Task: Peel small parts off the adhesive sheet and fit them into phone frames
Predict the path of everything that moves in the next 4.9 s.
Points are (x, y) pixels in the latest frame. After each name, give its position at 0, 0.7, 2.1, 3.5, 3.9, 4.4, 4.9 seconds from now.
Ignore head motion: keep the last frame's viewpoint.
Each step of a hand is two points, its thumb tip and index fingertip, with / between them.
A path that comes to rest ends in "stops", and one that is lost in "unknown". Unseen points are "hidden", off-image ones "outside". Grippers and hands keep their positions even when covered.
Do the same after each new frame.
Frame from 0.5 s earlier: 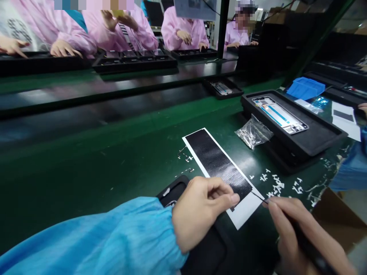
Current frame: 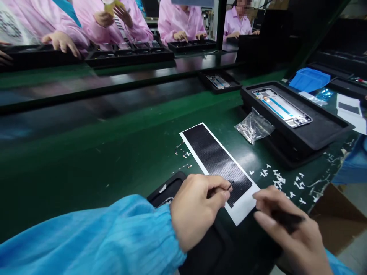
black tweezers: (284, 218) (275, 203) (286, 204) (285, 206) (284, 213) (271, 224) (277, 237)
small flex cable part: (231, 185) hidden (234, 205) (234, 207) (240, 183) (233, 202) (240, 230)
left hand: (230, 192)/(232, 203) (228, 234)/(237, 237) (227, 209)/(241, 217) (235, 206)/(237, 225) (245, 186)/(248, 194) (229, 194)/(228, 202) (237, 225)/(240, 239)
right hand: (256, 211)/(253, 211) (246, 203)/(247, 203) (261, 201)/(262, 200) (259, 206)/(259, 203) (259, 208)/(256, 207) (248, 217)/(243, 223) (245, 232)/(242, 249)

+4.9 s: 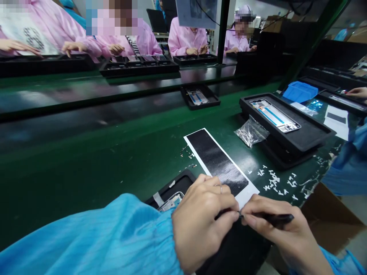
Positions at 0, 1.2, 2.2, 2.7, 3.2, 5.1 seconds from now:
black tweezers: (270, 218) (308, 255) (207, 232) hidden hidden hidden
small flex cable part: (240, 215) (264, 231) (167, 221) (160, 211) (158, 208) hidden
left hand: (237, 211)/(240, 223) (261, 218)/(255, 228) (161, 215)/(168, 230) (153, 205)/(155, 221) (152, 203)/(155, 221) (149, 203)/(164, 208)
right hand: (244, 216)/(242, 231) (261, 227)/(257, 234) (172, 220)/(168, 237) (181, 222)/(171, 220) unknown

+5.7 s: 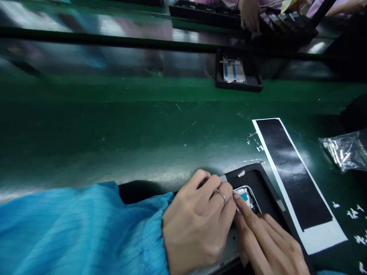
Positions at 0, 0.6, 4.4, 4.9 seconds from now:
black tray with phone frame and yellow tape: (237, 72) (237, 72) (208, 66) (225, 114)
left hand: (230, 199)/(228, 207) (223, 190)/(222, 211) (193, 68)/(187, 67) unknown
right hand: (257, 240)/(232, 215) (255, 235)/(231, 216) (289, 243)/(250, 217) unknown

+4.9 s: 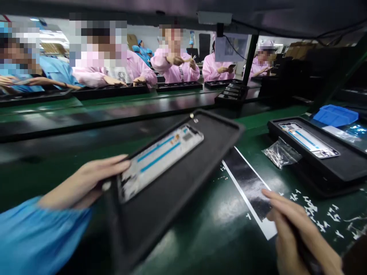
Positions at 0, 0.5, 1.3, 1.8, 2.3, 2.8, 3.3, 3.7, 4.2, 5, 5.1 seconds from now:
black tweezers: (303, 248) (308, 222) (273, 199) (326, 228) (324, 218) (309, 220) (299, 219) (298, 217) (315, 215) (312, 217) (311, 217)
black tray with phone frame and yellow tape: (193, 151) (218, 201) stops
small flex cable part: hidden hidden (256, 187) (274, 182) (265, 185) hidden hidden hidden (264, 214) stops
right hand: (273, 214)/(268, 202) (285, 204)/(279, 193) (258, 192)/(255, 195) (293, 203)/(288, 203) (303, 216)/(294, 216) (283, 220)/(284, 217) (276, 216)/(276, 218) (277, 215)/(276, 221) (296, 208)/(296, 211) (290, 216)/(288, 214) (289, 216)/(289, 215)

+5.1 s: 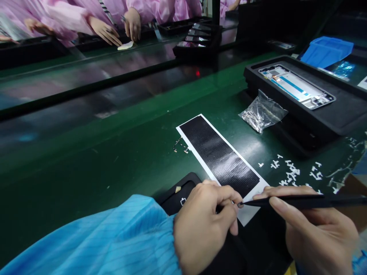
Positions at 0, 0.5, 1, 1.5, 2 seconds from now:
black tweezers: (301, 201) (301, 201) (303, 204) (314, 234) (307, 243)
small flex cable part: (240, 204) (240, 204) (240, 205) (251, 195) (247, 233)
left hand: (234, 202)/(243, 233) (232, 206)/(241, 237) (237, 205)/(240, 231) (249, 189)/(246, 196) (237, 217)/(245, 245)
right hand: (271, 201)/(270, 201) (269, 200)/(267, 198) (269, 202)/(268, 202) (259, 211)/(258, 217) (256, 235)/(249, 251)

